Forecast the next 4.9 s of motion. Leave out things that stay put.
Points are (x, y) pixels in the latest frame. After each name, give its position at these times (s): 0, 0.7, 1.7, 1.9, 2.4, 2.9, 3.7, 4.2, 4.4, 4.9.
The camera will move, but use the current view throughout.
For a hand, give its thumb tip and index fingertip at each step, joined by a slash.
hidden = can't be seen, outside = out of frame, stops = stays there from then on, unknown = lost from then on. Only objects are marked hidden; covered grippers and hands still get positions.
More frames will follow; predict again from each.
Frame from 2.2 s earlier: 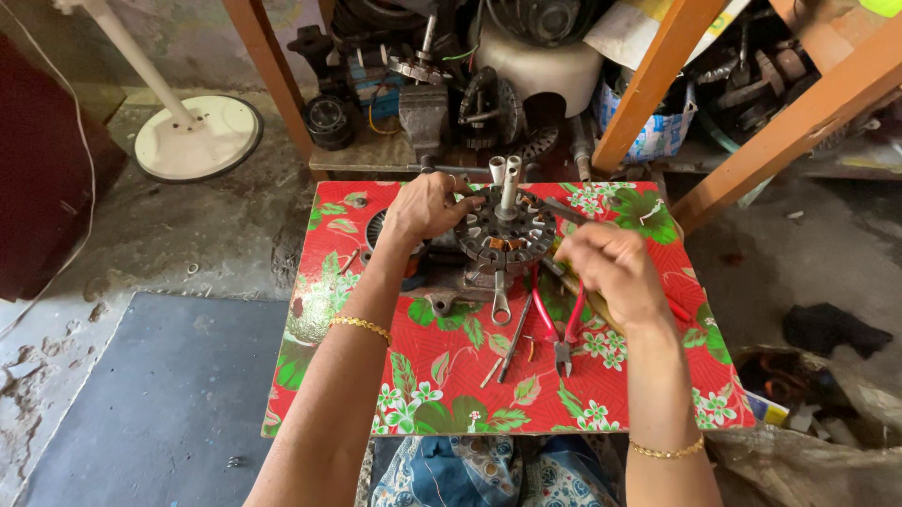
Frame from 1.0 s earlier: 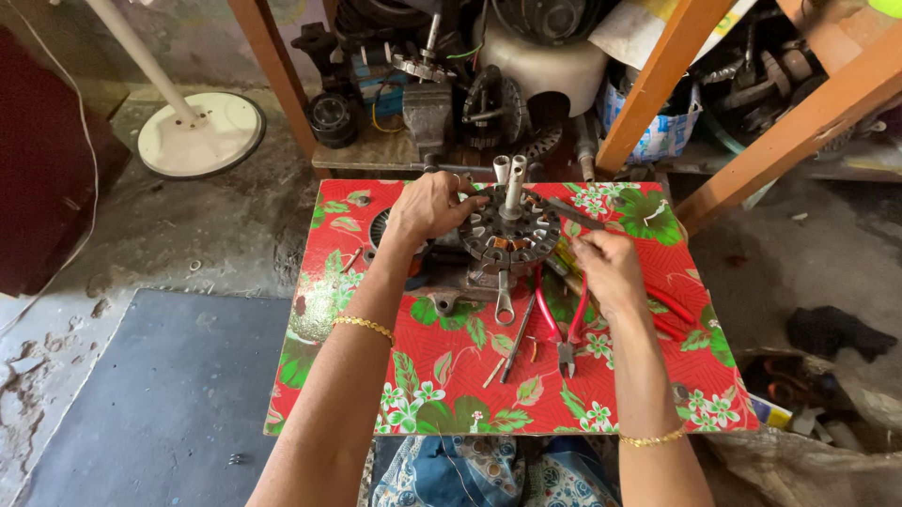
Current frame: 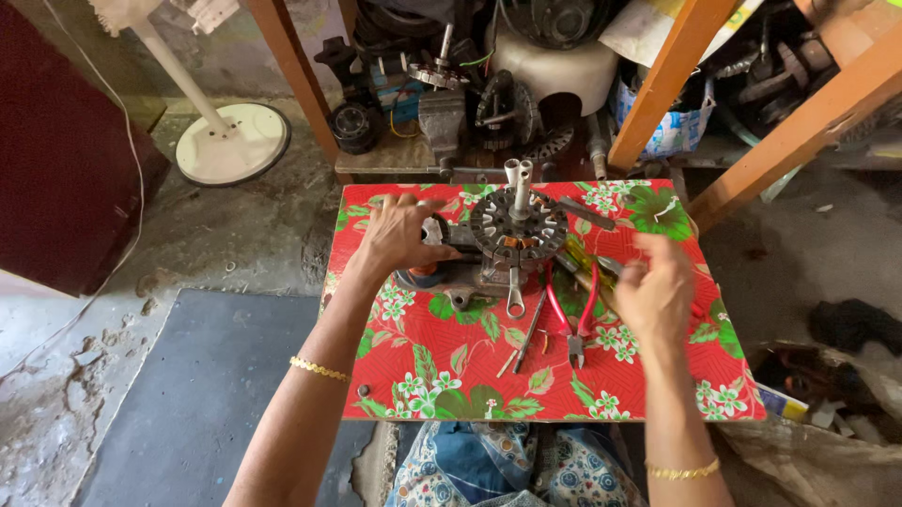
black spool of copper wire: (420, 253) (453, 298) (479, 323) (478, 319) (470, 328) (456, 269) (450, 310) (428, 235) (421, 240) (405, 234)
left hand: (453, 258)/(441, 198) (429, 317)/(441, 250) (428, 317)/(458, 262) (468, 348)/(492, 284) (425, 340)/(452, 269) (424, 293)/(417, 222) (459, 319)/(458, 266) (450, 220)/(413, 201) (461, 211)/(422, 190) (493, 185)/(475, 185)
right hand: (639, 260)/(639, 237) (498, 289)/(496, 305) (512, 298)/(509, 299) (508, 324)/(505, 325) (520, 272)/(518, 286) (493, 322)/(497, 329) (515, 327)/(520, 327) (526, 303)/(524, 292) (524, 297)/(526, 287) (546, 262)/(551, 262)

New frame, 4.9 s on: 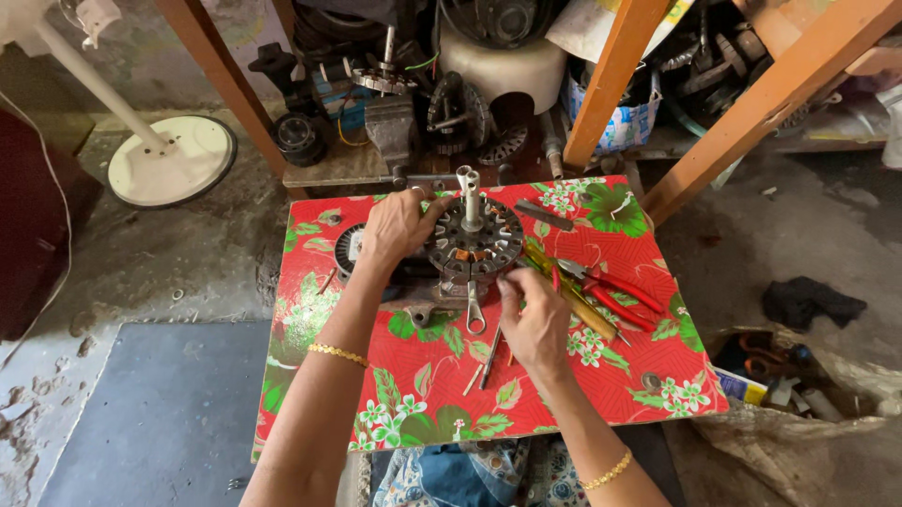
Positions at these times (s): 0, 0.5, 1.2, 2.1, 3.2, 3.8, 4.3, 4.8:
left hand: (447, 199)/(430, 199) (442, 202)/(424, 217) (439, 208)/(427, 215) (442, 208)/(428, 214) stops
right hand: (505, 277)/(511, 277) (514, 271)/(517, 271) (550, 292)/(551, 288) (543, 256)/(540, 266) (512, 267)/(517, 277) (571, 263)/(567, 269) (530, 258)/(541, 255) (526, 280)/(528, 286)

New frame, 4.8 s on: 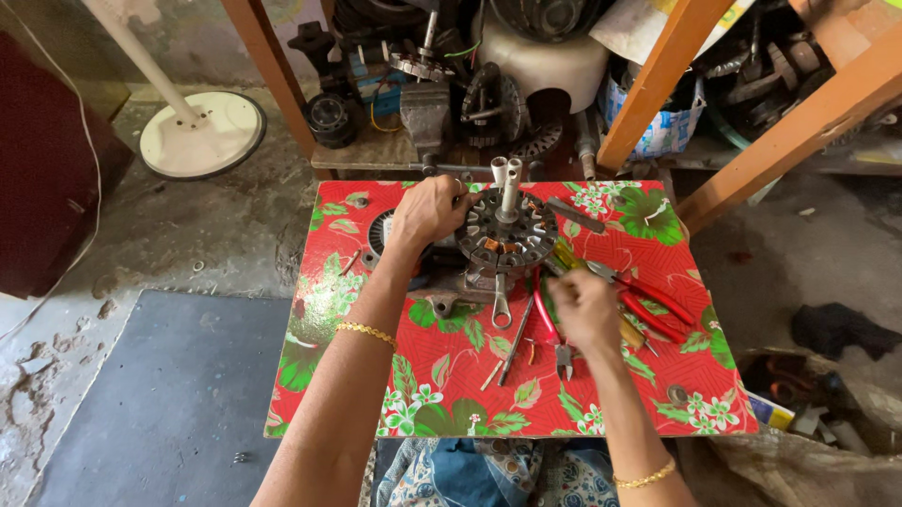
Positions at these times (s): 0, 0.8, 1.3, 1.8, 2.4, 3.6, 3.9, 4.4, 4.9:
right hand: (555, 277)/(557, 283) (584, 256)/(581, 260) (537, 266)/(544, 267) (541, 262)/(543, 269) (593, 256)/(612, 242) (571, 234)/(582, 247) (562, 238)/(574, 251) (588, 237)/(592, 253) (607, 278)/(604, 275)

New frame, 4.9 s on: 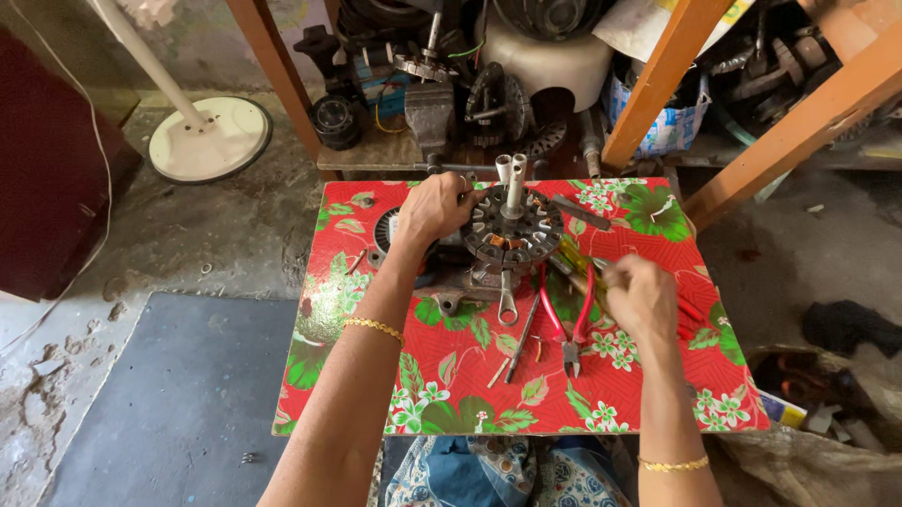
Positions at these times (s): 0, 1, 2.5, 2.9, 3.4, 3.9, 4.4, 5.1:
right hand: (611, 274)/(608, 271) (552, 274)/(545, 279) (570, 257)/(565, 261) (552, 304)/(550, 301) (552, 276)/(563, 239) (559, 283)/(553, 286) (548, 333)/(552, 335) (539, 270)/(557, 237)

